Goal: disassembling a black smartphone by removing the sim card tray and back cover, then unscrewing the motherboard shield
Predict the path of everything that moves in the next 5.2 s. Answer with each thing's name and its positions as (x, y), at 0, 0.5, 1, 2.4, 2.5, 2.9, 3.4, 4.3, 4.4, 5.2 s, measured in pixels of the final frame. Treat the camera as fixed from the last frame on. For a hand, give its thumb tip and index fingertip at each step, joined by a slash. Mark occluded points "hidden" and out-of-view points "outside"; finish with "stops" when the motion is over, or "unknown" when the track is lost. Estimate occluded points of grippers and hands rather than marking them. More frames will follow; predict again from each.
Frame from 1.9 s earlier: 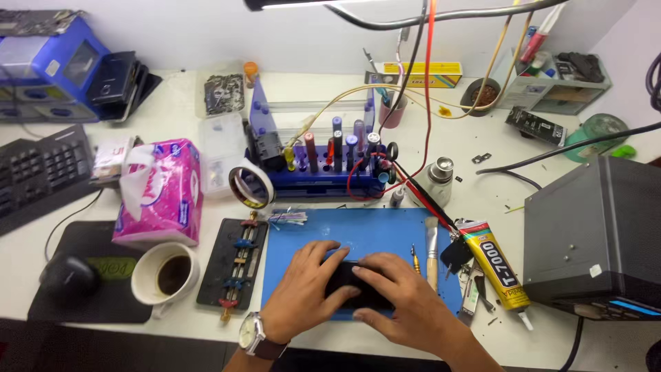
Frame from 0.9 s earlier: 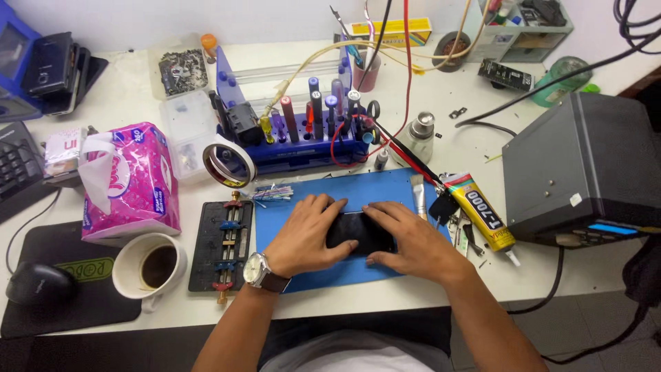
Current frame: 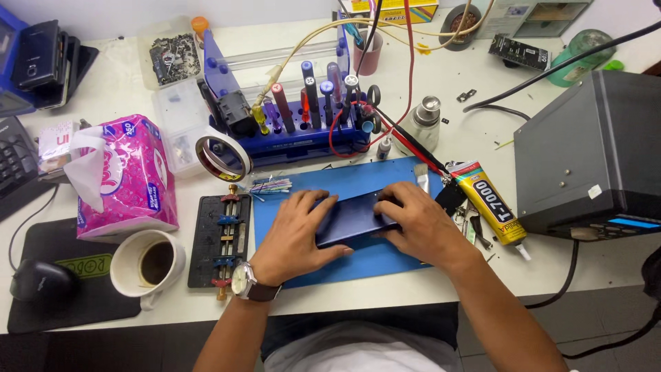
left hand: (348, 251)/(338, 201) (350, 246)/(351, 206) (306, 199)/(308, 175) (355, 236)/(334, 202) (356, 236)/(333, 203) (357, 230)/(332, 202) (352, 221)/(335, 210) (361, 208)/(343, 180) (365, 209)/(335, 172) (384, 218)/(352, 184)
right hand: (382, 227)/(382, 215) (378, 226)/(378, 196) (371, 243)/(373, 187) (402, 190)/(404, 194) (403, 189)/(403, 192) (388, 210)/(387, 184) (387, 202)/(383, 187) (371, 194)/(363, 176) (367, 199)/(356, 182) (444, 220)/(439, 211)

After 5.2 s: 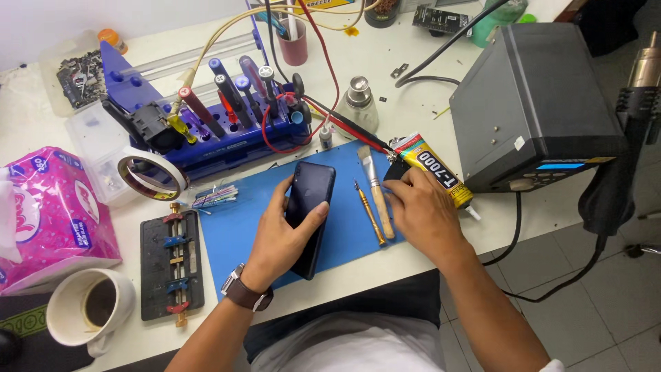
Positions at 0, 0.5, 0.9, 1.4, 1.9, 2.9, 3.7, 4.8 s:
black smartphone: (308, 215) (331, 206) (326, 210) (323, 208) (312, 209) (284, 217) (290, 218) (283, 216)
left hand: (327, 204)/(295, 175) (358, 195)/(322, 165) (351, 204)/(308, 169) (348, 201)/(305, 168) (333, 193)/(300, 167) (286, 197)/(281, 189) (300, 204)/(281, 188) (287, 193)/(279, 186)
right hand: (392, 195)/(387, 186) (389, 196)/(389, 192) (391, 198)/(393, 195) (385, 197)/(386, 194) (390, 191)/(394, 187) (306, 200)/(301, 200) (308, 194)/(314, 200) (309, 181)/(311, 178)

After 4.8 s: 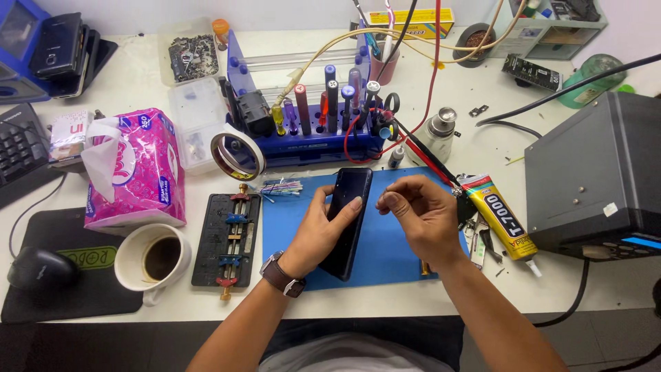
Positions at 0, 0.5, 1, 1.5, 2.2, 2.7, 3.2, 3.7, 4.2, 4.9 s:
metal SIM ejector pin: (378, 206) (377, 192) (377, 199) stops
left hand: (358, 201)/(344, 193) (356, 198)/(343, 192) (357, 199)/(345, 194) (360, 202)/(345, 193) (367, 211)/(339, 194) (364, 209)/(337, 194) (365, 210)/(334, 193) (364, 207)/(333, 192) (365, 207)/(333, 192) (368, 205)/(330, 185)
right hand: (385, 194)/(387, 193) (377, 205)/(379, 195) (384, 199)/(379, 198) (383, 200)/(381, 196) (380, 200)/(377, 205) (378, 200)/(374, 206) (380, 199)/(374, 208) (376, 198)/(370, 205) (378, 195)/(376, 208) (380, 192)/(373, 200)

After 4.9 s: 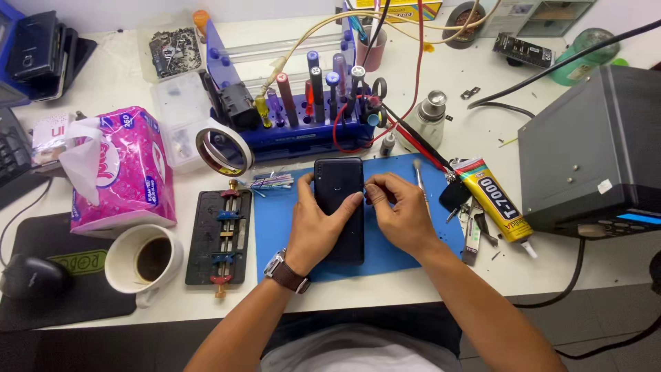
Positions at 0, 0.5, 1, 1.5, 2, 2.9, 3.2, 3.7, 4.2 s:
left hand: (359, 194)/(320, 176) (360, 189)/(310, 155) (357, 195)/(313, 158) (361, 204)/(316, 162) (362, 205)/(317, 162) (357, 195)/(316, 159) (355, 192)/(313, 159) (358, 200)/(318, 163) (370, 218)/(315, 157)
right hand: (372, 180)/(364, 189) (371, 183)/(366, 186) (368, 183)/(363, 187) (371, 191)/(364, 193) (372, 197)/(367, 197) (374, 193)/(370, 195) (375, 188)/(370, 184) (370, 182)/(362, 186) (364, 189)/(360, 203)

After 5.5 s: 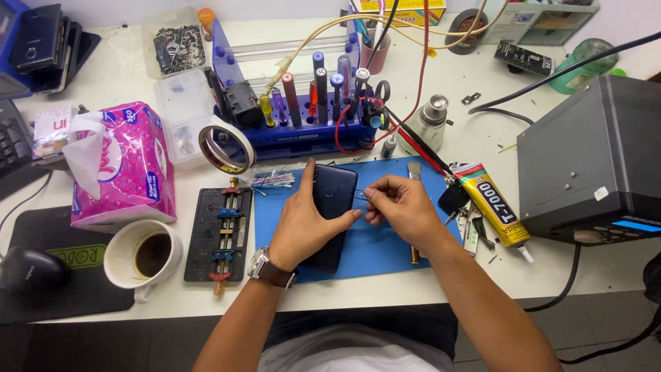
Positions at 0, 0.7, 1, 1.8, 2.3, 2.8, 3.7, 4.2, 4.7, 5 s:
black smartphone: (329, 217) (323, 217) (326, 213) (334, 226) (346, 190) (323, 211) (318, 207) stops
SIM card tray: (362, 192) (371, 185) stops
left hand: (358, 214)/(310, 157) (349, 202)/(314, 169) (340, 188)/(332, 180) (313, 182)/(361, 195) (293, 192)/(320, 156) (308, 174)/(272, 155) (324, 182)/(282, 157) (328, 184)/(289, 161) (335, 186)/(296, 163) (334, 187)/(295, 163)
right hand: (365, 191)/(363, 194) (380, 184)/(384, 181) (369, 189)/(373, 170) (343, 223)/(349, 197) (354, 208)/(372, 180) (341, 243)/(337, 208) (350, 237)/(343, 231) (349, 234)/(348, 236) stops

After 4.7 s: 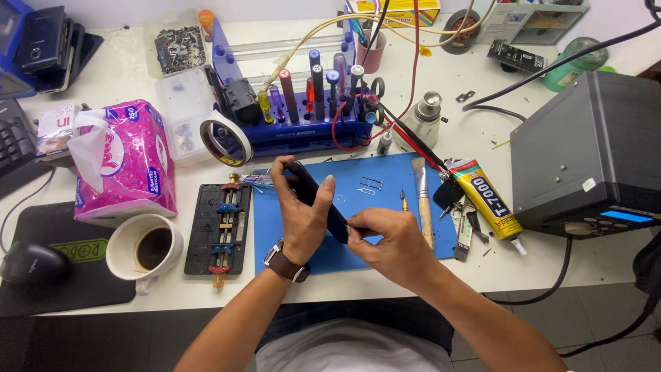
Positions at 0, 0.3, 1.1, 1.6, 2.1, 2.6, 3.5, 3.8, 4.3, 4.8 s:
black smartphone: (317, 203) (316, 201) (329, 208) (329, 198) (359, 205) (354, 207) (352, 205) (354, 213) (350, 219) (347, 207)
left hand: (332, 181)/(294, 159) (331, 182)/(293, 158) (306, 178)/(306, 158) (351, 196)/(300, 144) (378, 225)/(371, 158) (383, 222)/(375, 177) (376, 234)/(371, 179) (377, 238)/(377, 186) (369, 240)/(386, 199) (360, 214)/(307, 151)
right hand: (347, 227)/(348, 231) (346, 225)/(346, 232) (333, 190)/(334, 198) (353, 177)/(341, 173) (400, 222)/(388, 207) (402, 224)/(395, 213) (395, 203)/(388, 199) (399, 196)/(391, 186) (405, 214)/(393, 209) (396, 225)/(389, 213)

